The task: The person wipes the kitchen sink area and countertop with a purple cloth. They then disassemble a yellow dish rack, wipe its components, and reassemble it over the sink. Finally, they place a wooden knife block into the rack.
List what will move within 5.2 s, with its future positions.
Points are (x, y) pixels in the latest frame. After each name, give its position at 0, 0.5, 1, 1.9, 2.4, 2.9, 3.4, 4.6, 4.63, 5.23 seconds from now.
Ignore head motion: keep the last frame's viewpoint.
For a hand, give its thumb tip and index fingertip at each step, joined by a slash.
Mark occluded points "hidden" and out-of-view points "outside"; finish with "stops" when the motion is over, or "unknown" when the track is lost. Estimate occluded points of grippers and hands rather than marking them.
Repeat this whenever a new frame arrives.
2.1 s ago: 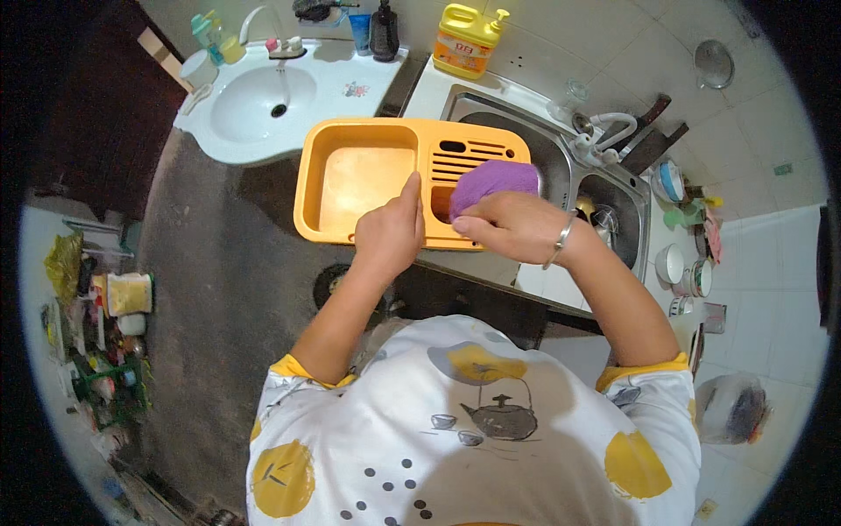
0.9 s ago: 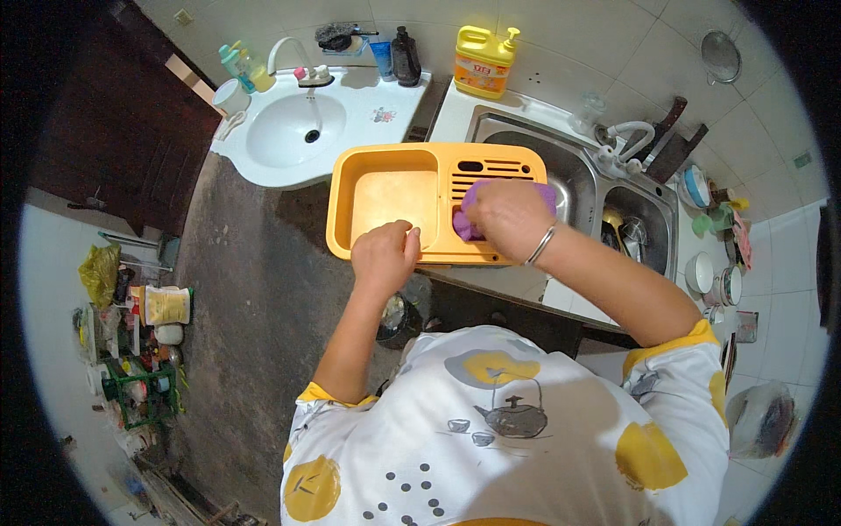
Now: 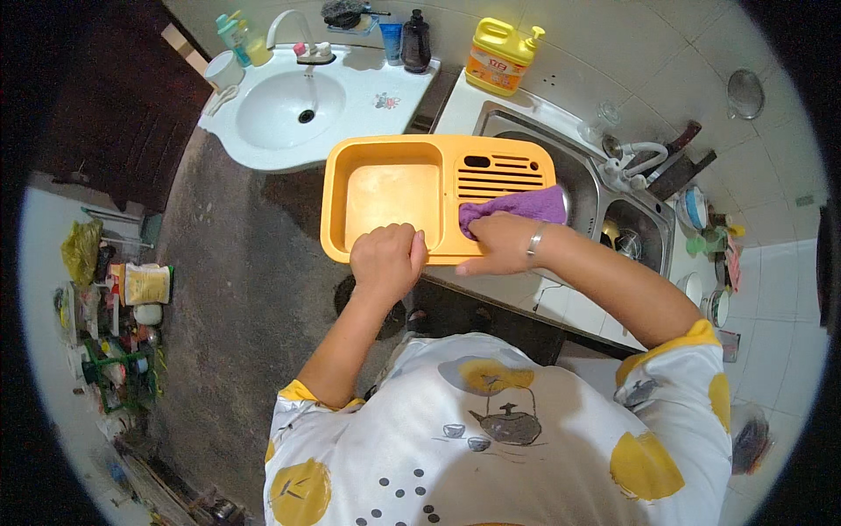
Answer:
purple cloth: (515, 208) (544, 202) (474, 226) (555, 206) (571, 212) (583, 227) (595, 242) (596, 302) stops
left hand: (420, 236)/(408, 246) (419, 240)/(409, 250) (418, 231)/(408, 240) (469, 218)/(445, 185) (466, 218)/(451, 182) (467, 220)/(456, 184) (464, 213)/(451, 180) (464, 223)/(453, 189) (464, 223)/(453, 189) (462, 220)/(459, 182)
right hand: (463, 272)/(484, 246) (477, 297)/(473, 231) (477, 283)/(482, 240) (467, 288)/(472, 248) (577, 233)/(568, 207) (508, 308)/(518, 259) (613, 263)/(605, 244) (533, 177)/(542, 157) (533, 177)/(543, 157) (523, 172)/(537, 157)

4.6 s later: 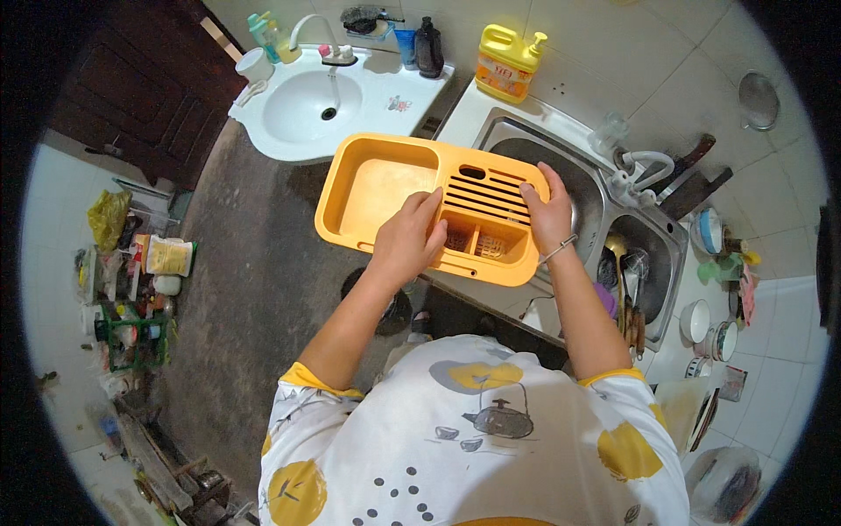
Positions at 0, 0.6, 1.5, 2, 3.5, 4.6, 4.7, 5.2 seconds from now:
right hand: (523, 185)/(538, 165) (514, 180)/(533, 165) (513, 226)/(512, 165) (516, 226)/(511, 165) (509, 226)/(510, 167) (510, 229)/(507, 176) (506, 229)/(506, 176) (544, 210)/(562, 180)

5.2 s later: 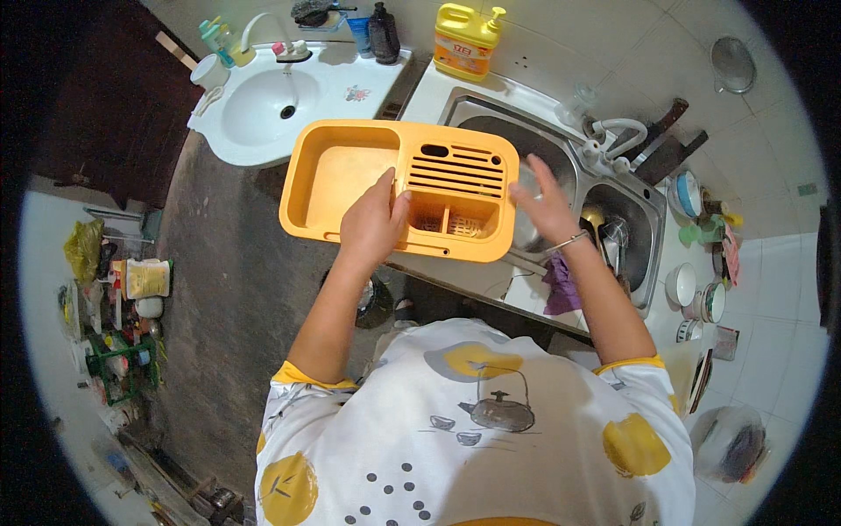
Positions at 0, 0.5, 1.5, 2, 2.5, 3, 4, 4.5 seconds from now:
purple cloth: (561, 285) (565, 276) (613, 250) (476, 192) (459, 185) (458, 205) (452, 209) (537, 231)
left hand: (406, 195)/(389, 171) (404, 195)/(386, 170) (413, 211)/(406, 177) (447, 256)/(453, 232) (444, 253)/(447, 230) (440, 254)/(434, 222) stops
right hand: (514, 183)/(531, 151) (561, 281)/(569, 264) (654, 232)/(635, 216) (474, 229)/(466, 219) (478, 217)/(469, 210) (497, 227)/(493, 214) (501, 242)/(498, 217) (572, 223)/(569, 217)

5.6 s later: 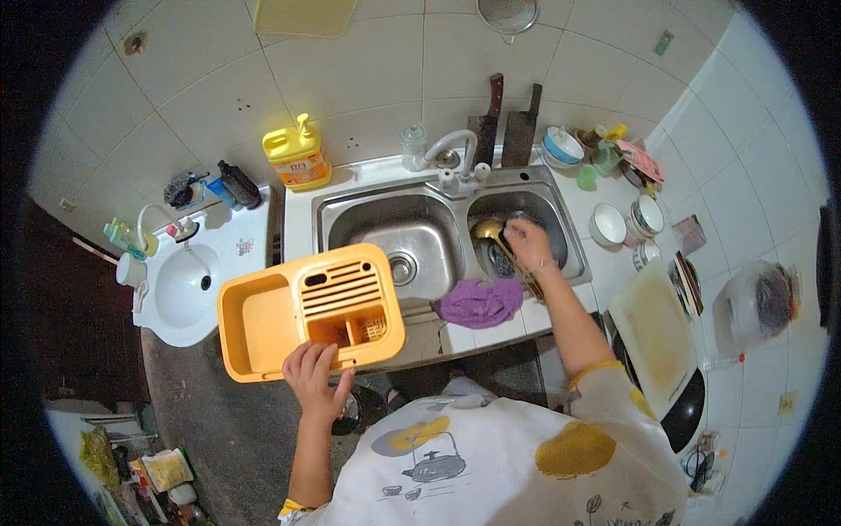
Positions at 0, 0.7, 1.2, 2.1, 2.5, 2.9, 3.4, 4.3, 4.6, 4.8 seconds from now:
yellow utensil and knife rack: (310, 313) (316, 308) (315, 317) (295, 332) (294, 331) (294, 331) (293, 331) (299, 325) (309, 315) (314, 309)
cleaver with brown wooden handle: (488, 126) (485, 132) (505, 110) (350, 215) (330, 236) (323, 263) (342, 265) (335, 269) stops
left hand: (350, 371)/(333, 348) (359, 361)/(333, 349) (367, 358)/(341, 348) (376, 364)/(356, 341) (377, 363)/(356, 341) (378, 363)/(356, 341) (379, 362)/(357, 340) (380, 361)/(357, 339) (376, 367)/(353, 346) (382, 366)/(356, 346)
right hand: (505, 231)/(509, 224) (483, 102)/(496, 100) (530, 100)/(537, 106) (408, 123)/(407, 116) (368, 147)/(368, 141) (339, 209)/(346, 195) (341, 270)/(340, 248) (356, 236)/(353, 224) (509, 139)/(504, 147) (539, 125)/(533, 134)

